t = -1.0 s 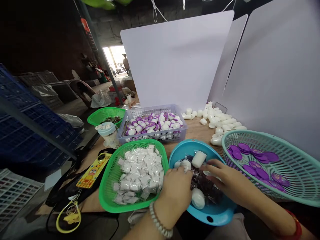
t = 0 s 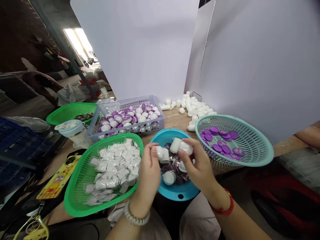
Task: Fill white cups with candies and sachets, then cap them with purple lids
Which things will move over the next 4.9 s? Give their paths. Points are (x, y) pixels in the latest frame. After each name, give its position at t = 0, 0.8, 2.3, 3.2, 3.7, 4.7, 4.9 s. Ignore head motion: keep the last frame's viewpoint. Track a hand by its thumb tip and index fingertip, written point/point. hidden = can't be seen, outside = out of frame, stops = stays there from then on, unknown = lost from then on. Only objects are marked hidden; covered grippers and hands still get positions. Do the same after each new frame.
white plastic cup: (186, 148) (184, 167) hidden hidden hidden hidden hidden
white plastic cup: hidden (166, 149) (175, 159) (158, 155) hidden hidden hidden
white plastic cup: hidden hidden (180, 160) (195, 151) hidden hidden hidden
white plastic cup: hidden hidden hidden hidden (169, 172) (170, 153) (196, 135)
left hand: (154, 147)/(158, 146) (169, 159)/(166, 140) (186, 172)/(181, 152) (152, 141)/(160, 151) (161, 157)/(166, 150) unknown
right hand: (180, 150)/(179, 143) (166, 150)/(160, 145) (178, 144)/(178, 157) (194, 144)/(193, 146) (171, 177)/(167, 172) (168, 154)/(165, 145) (190, 142)/(185, 132)

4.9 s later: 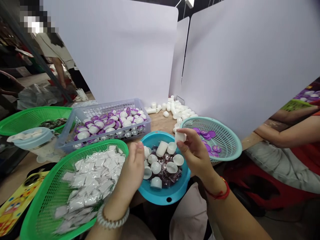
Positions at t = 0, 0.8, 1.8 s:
left hand: (146, 142)/(148, 148) (148, 154)/(149, 150) (156, 165)/(157, 160)
right hand: (175, 143)/(171, 134) (169, 150)/(170, 152) (160, 168)/(154, 158)

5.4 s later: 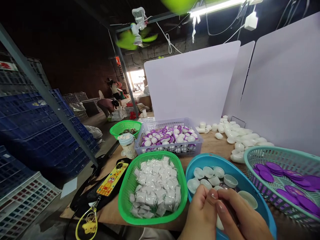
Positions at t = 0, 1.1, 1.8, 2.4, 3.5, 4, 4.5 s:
white plastic cup: (219, 217) (196, 198) (155, 190) (157, 191) hidden hidden (203, 207)
dark wrapped candy: hidden hidden hidden (199, 223) (213, 212) hidden hidden
left hand: (215, 187)/(216, 205) (206, 199)/(192, 184) (162, 190)/(162, 183) (165, 185)/(165, 192) unknown
right hand: (215, 203)/(213, 202) (243, 174)/(235, 166) (233, 188)/(231, 186) (204, 223)/(203, 224) (212, 217)/(212, 214) (259, 180)/(263, 175) (278, 184)/(283, 184)

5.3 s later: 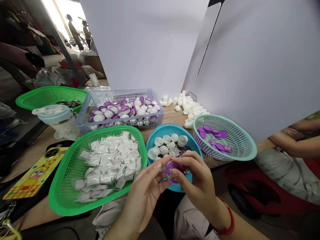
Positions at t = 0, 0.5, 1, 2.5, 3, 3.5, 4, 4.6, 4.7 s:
white plastic cup: (173, 175) (170, 180) (166, 180) hidden hidden hidden hidden hidden hidden
purple lid: (174, 171) (175, 176) (165, 171) hidden hidden hidden hidden hidden hidden
white plastic cup: hidden hidden hidden hidden (173, 149) (143, 160) (102, 172) (130, 171) (141, 170)
dark wrapped candy: hidden hidden hidden hidden hidden hidden (171, 148) (148, 170) (154, 168)
left hand: (166, 162)/(171, 158) (180, 191)/(171, 168) (169, 184)/(158, 176) (120, 172)/(121, 169) (150, 173)/(149, 156) (147, 165)/(140, 153) (110, 173)/(114, 167) (144, 169)/(140, 171) (157, 171)/(150, 168)
right hand: (173, 169)/(172, 162) (177, 166)/(163, 167) (168, 193)/(166, 175) (173, 154)/(165, 147) (172, 144)/(170, 146) (172, 154)/(170, 154) (172, 150)/(170, 148) (156, 173)/(158, 172) (156, 171)/(162, 167)

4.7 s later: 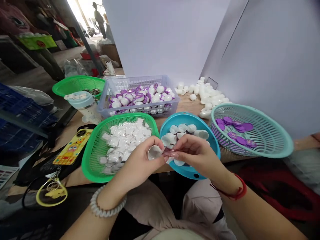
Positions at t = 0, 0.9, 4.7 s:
white plastic cup: (155, 153) (178, 153) (153, 147)
dark wrapped candy: (168, 153) (180, 150) hidden
purple lid: hidden (234, 124) (150, 141)
left hand: (171, 155)/(164, 153) (183, 150)/(174, 153) unknown
right hand: (170, 156)/(176, 153) (232, 132)/(226, 126) (154, 153)/(146, 143)

